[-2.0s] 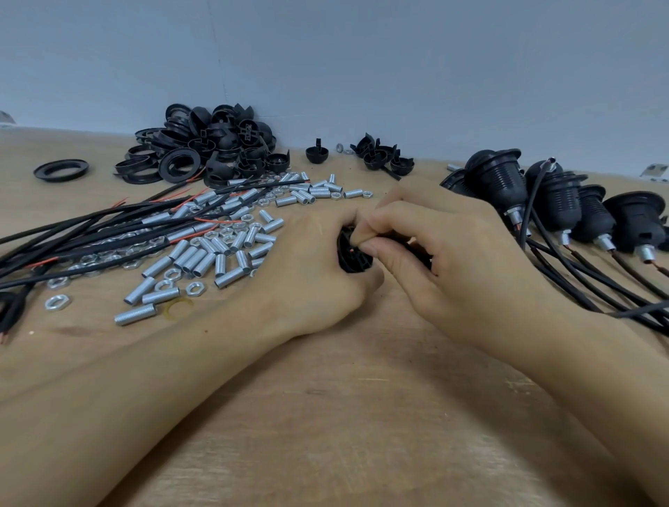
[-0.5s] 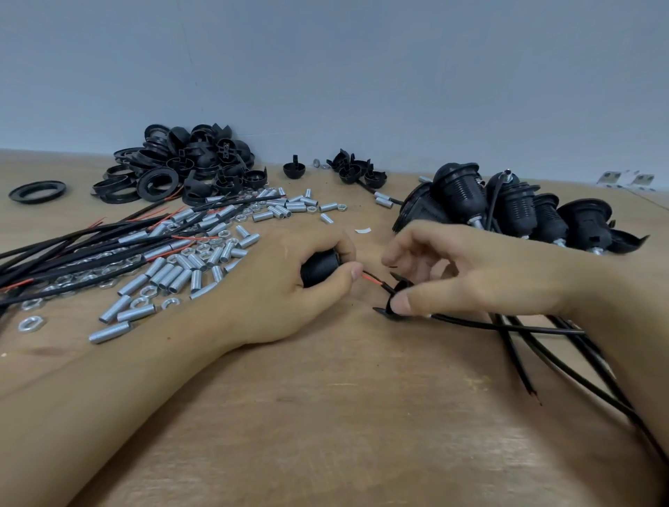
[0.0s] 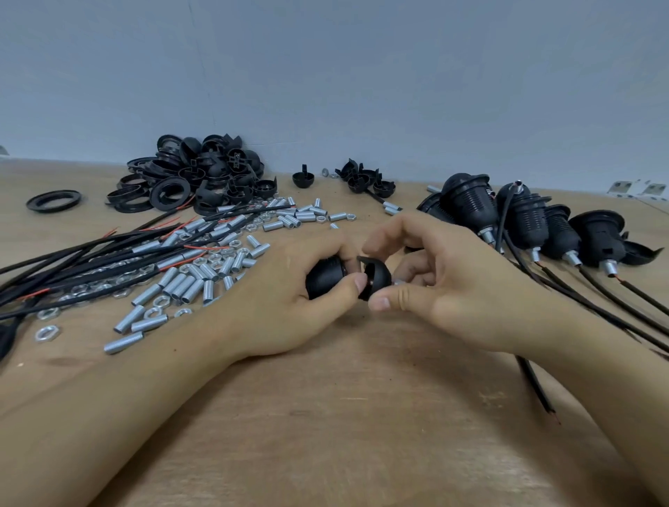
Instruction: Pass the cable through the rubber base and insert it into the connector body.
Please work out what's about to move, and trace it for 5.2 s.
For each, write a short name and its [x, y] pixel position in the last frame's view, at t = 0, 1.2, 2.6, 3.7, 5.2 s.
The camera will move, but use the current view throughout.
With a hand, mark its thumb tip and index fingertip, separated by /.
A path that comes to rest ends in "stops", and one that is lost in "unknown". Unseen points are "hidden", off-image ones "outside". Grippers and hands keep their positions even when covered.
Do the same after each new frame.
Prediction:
black threaded socket body: [325, 278] [341, 291] [342, 296] [336, 292] [337, 293]
black domed cap with metal tube: [375, 277] [368, 279] [370, 287] [369, 287] [368, 293]
black cable with red and black leads: hidden [451, 322] hidden [473, 339] hidden
left hand: [364, 275]/[356, 282] [329, 226]/[347, 233] [325, 226]/[343, 241] [315, 225]/[338, 242] [325, 233]/[350, 203]
right hand: [363, 304]/[362, 254] [370, 267]/[343, 266] [368, 307]/[346, 284] [369, 310]/[354, 292] [363, 320]/[349, 281]

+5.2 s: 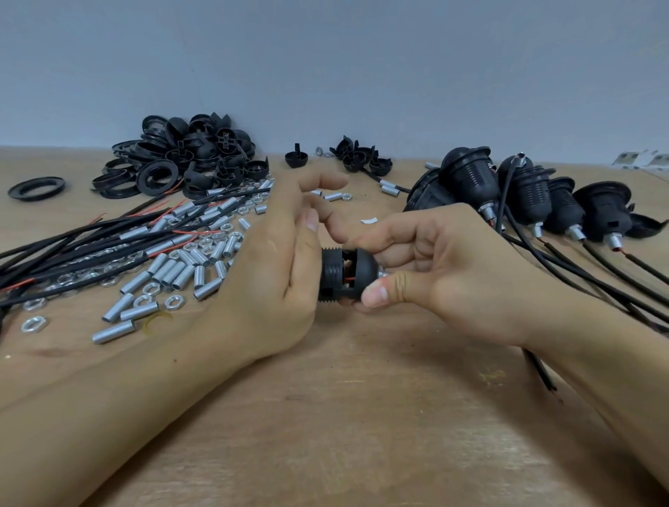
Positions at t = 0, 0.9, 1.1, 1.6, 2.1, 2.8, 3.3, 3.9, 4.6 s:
black threaded socket body: [331, 275] [325, 255] [324, 234] [311, 261] [315, 276] [312, 269] [310, 256] [326, 271] [308, 248]
black domed cap with metal tube: [364, 274] [360, 251] [363, 239] [364, 236] [363, 248] [382, 254] [396, 241] [410, 253] [409, 242]
black cable with red and black leads: hidden [400, 261] [402, 258] [407, 251] [413, 265] [624, 307] [617, 302] [616, 297] [582, 299]
left hand: [317, 211]/[342, 179] [319, 199]/[331, 226] [308, 184]/[328, 207] [325, 179]/[323, 235] [355, 245]/[354, 257] [340, 220]/[339, 240] [331, 201]/[333, 220] [333, 204]/[339, 235] [295, 180]/[319, 230]
right hand: [358, 301]/[343, 262] [352, 274]/[327, 229] [353, 265]/[337, 208] [357, 262]/[339, 202] [358, 277]/[343, 225] [353, 273]/[365, 239] [359, 224]/[356, 248] [375, 205]/[366, 229] [342, 237]/[342, 243]

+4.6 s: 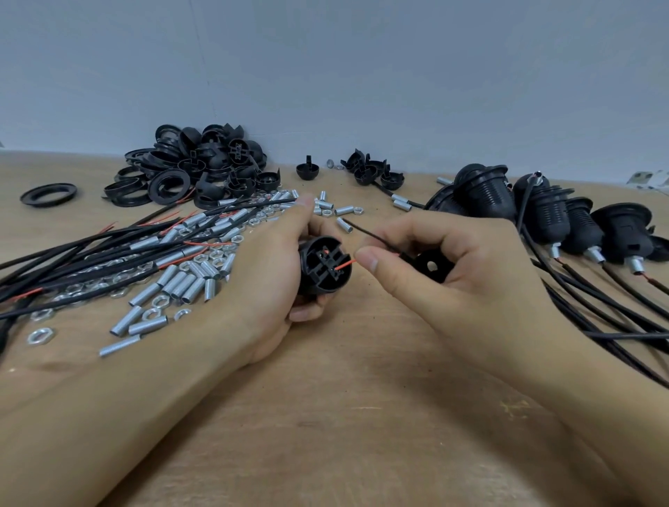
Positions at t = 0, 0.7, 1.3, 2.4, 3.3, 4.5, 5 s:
black threaded socket body: [323, 266] [327, 273] [324, 263] [328, 265] [346, 266] [333, 253] [340, 266]
black domed cap with metal tube: [432, 266] [405, 281] [416, 263] [386, 273] [383, 264] [371, 256] [378, 267]
black cable with red and black leads: [622, 336] [584, 333] [587, 332] [627, 344] [622, 312] [587, 333] [634, 338]
left hand: [310, 195]/[335, 248] [301, 195]/[319, 250] [296, 190]/[330, 251] [295, 178]/[343, 229] [328, 242]/[347, 240] [308, 229]/[339, 188] [318, 244]/[347, 181]
right hand: [360, 257]/[362, 264] [346, 269]/[348, 275] [359, 244]/[351, 237] [362, 268]/[360, 263] [345, 305]/[360, 241] [321, 288]/[333, 219] [338, 296]/[337, 216]

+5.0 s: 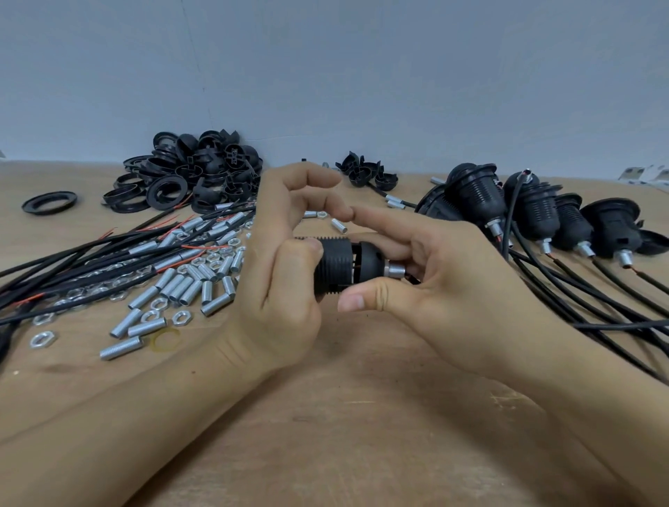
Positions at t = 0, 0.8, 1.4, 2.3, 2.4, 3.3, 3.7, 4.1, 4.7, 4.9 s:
black threaded socket body: [331, 264] [356, 265] [368, 234] [398, 185] [392, 186] [376, 208] [385, 195] [350, 240] [346, 244] [343, 244]
black domed cap with metal tube: [368, 264] [380, 267] [403, 244] [429, 201] [423, 201] [406, 220] [418, 209] [383, 247] stops
black cable with red and black leads: [612, 326] [587, 329] [629, 339] hidden hidden hidden hidden [431, 265] [438, 258] [440, 259]
black plastic ring: [167, 193] [167, 193] [167, 193] [167, 193] [167, 193] [153, 197] [331, 202] [325, 236] [318, 238] [315, 239]
left hand: [310, 244]/[337, 182] [339, 229]/[359, 210] [303, 223]/[311, 213] [277, 209]/[285, 204] [248, 175]/[252, 164] [142, 188]/[144, 174] [327, 224]/[325, 179] [315, 237]/[337, 213] [303, 193]/[333, 266] [305, 178]/[336, 264]
right hand: [329, 294]/[328, 217] [340, 292]/[330, 232] [365, 254]/[370, 206] [426, 211]/[419, 167] [418, 214]/[412, 169] [402, 231]/[392, 183] [419, 219]/[400, 172] [377, 264]/[352, 210] [375, 267]/[357, 203] [375, 263]/[352, 207]

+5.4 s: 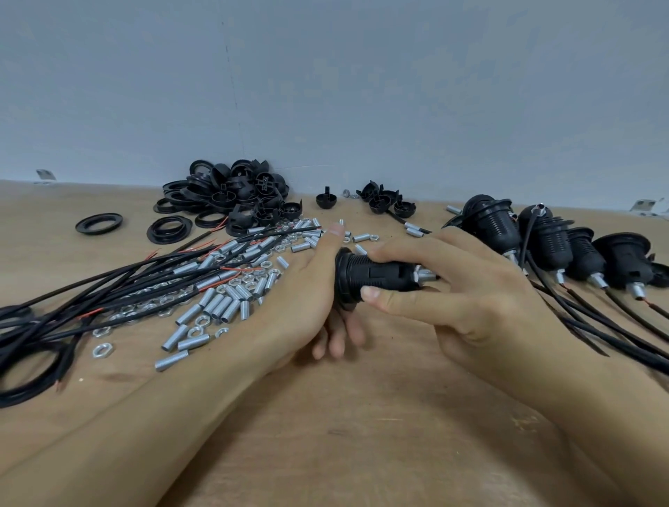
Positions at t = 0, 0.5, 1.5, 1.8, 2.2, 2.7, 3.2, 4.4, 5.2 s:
black threaded socket body: [370, 277] [405, 262] [403, 259] [404, 265] [402, 265] [395, 270] [387, 271] [535, 165] [520, 198]
black domed cap with metal tube: [405, 275] [435, 263] [432, 259] [430, 263] [430, 263] [424, 267] [419, 268] [562, 181] hidden
black plastic ring: [344, 279] [376, 264] [379, 258] [380, 264] [386, 266] [388, 270] [379, 271] [525, 158] [529, 185]
left hand: [341, 221]/[375, 287] [369, 270]/[378, 236] [308, 208]/[345, 211] [311, 203]/[345, 210] [320, 210]/[340, 213] [364, 239]/[362, 205] [353, 229]/[361, 277] [353, 226]/[359, 208] [316, 279]/[294, 254]
right hand: [426, 269]/[367, 276] [432, 237]/[402, 257] [420, 252]/[408, 239] [420, 254]/[406, 243] [418, 256]/[404, 242] [413, 260]/[398, 242] [413, 261]/[393, 246] [552, 175]/[574, 148] [481, 234]/[482, 199]

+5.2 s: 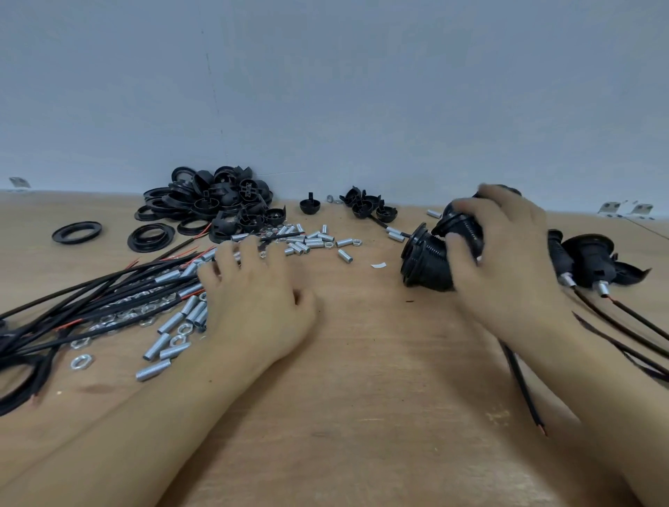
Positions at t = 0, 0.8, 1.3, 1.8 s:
left hand: [299, 285]/[276, 260] [256, 263]/[268, 255] stops
right hand: [456, 238]/[456, 205] [386, 284]/[366, 269] [368, 298]/[349, 289] [375, 292]/[363, 294]

